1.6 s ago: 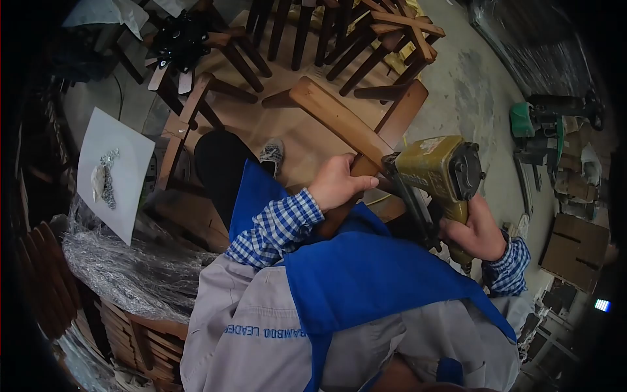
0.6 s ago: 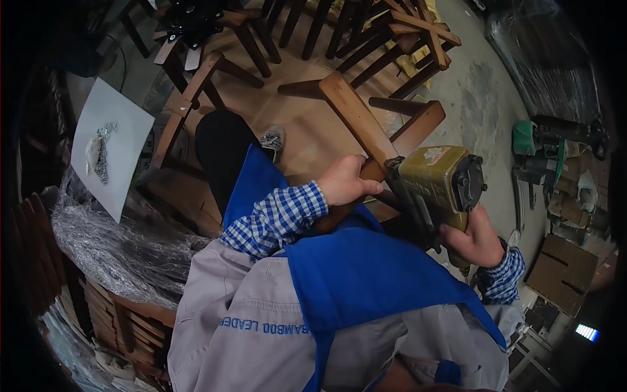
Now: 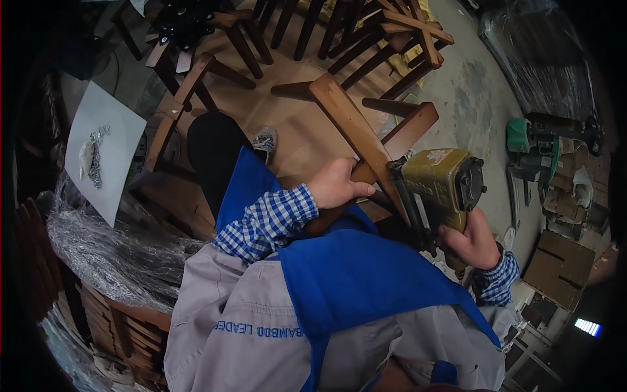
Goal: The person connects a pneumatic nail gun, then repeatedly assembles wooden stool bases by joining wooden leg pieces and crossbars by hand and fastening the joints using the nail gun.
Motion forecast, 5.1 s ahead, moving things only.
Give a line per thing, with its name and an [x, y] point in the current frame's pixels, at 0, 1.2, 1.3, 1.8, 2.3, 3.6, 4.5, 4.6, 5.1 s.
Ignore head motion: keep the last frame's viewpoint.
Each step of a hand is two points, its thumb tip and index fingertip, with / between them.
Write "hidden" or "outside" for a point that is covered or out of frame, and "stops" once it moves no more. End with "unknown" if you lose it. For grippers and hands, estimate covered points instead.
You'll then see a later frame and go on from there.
gold pneumatic nail gun: [439, 192] [435, 185] [439, 180] [462, 191] [427, 178] [325, 165] [330, 174] [330, 175] [332, 180]
cross-shaped wooden stool base: [378, 161] [378, 161] [377, 158] [362, 103] [349, 98] [302, 96] stops
U-shaped wooden leg piece: hidden hidden hidden hidden hidden [153, 341] [159, 332] [159, 342] [251, 324]
left hand: [371, 192]/[363, 177] [372, 192]/[362, 177] [370, 190]/[360, 176] [367, 124]/[358, 121] [352, 114]/[345, 112] [200, 178]/[184, 160] [189, 319]/[182, 324] [188, 330]/[181, 333] [245, 359]/[224, 357]
right hand: [445, 233]/[440, 195] [442, 224]/[437, 191] [446, 219]/[445, 188] [457, 213]/[460, 197] [426, 196]/[429, 176] [321, 170]/[324, 164] [316, 166]/[312, 155] [316, 174]/[310, 163] [368, 255]/[411, 300]

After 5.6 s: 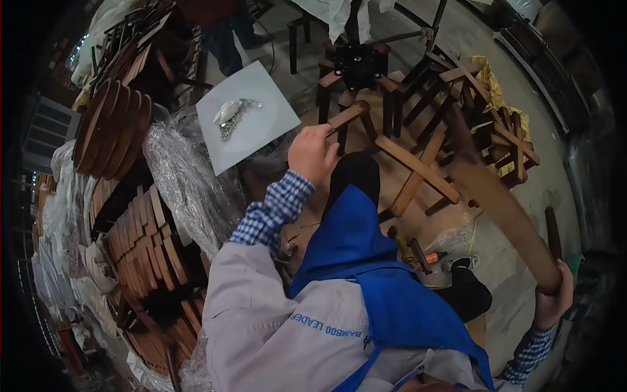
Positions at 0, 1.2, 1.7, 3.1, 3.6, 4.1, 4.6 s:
gold pneumatic nail gun: [407, 250] [407, 250] [407, 250] [408, 244] [406, 241] [453, 262] [518, 353]
U-shaped wooden leg piece: [500, 206] [436, 162] [433, 188] [426, 250] [551, 276] [543, 338] [564, 300]
notched U-shaped wooden leg piece: [335, 123] [390, 165] [393, 186] [228, 175] [235, 139] [268, 128] [462, 85]
left hand: [336, 149]/[327, 131] [433, 276]/[440, 225] [448, 274]/[448, 227] [310, 231]/[315, 233] [440, 255]/[418, 252] [464, 308]/[432, 293] [584, 312]/[562, 303]
right hand: [550, 278]/[563, 265] [490, 273]/[505, 249] [473, 277]/[492, 252] [405, 260]/[407, 258] [409, 245]/[412, 240] [452, 273]/[452, 266] [505, 366]/[504, 358]

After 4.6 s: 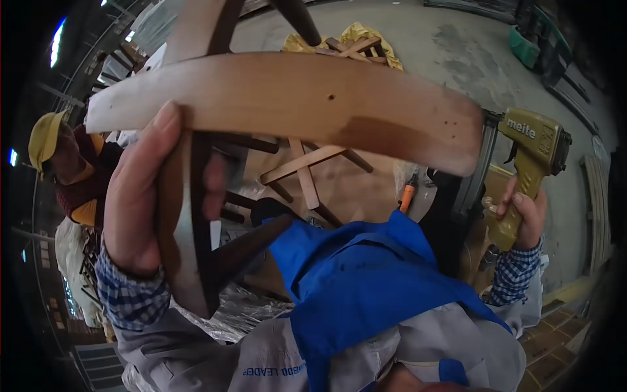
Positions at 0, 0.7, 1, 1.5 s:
gold pneumatic nail gun: [524, 162] [522, 141] [466, 80] [373, 73]
U-shaped wooden leg piece: [265, 96] [339, 117] [303, 133] [307, 123]
notched U-shaped wooden leg piece: [188, 127] [330, 132] [311, 152] [314, 143]
left hand: [164, 105]/[215, 126] [334, 119]/[344, 137] [315, 141]/[326, 150] [316, 151]/[331, 150]
right hand: [520, 196]/[511, 190] [522, 240]/[523, 172] [515, 171]/[492, 98] [398, 107]/[370, 47]

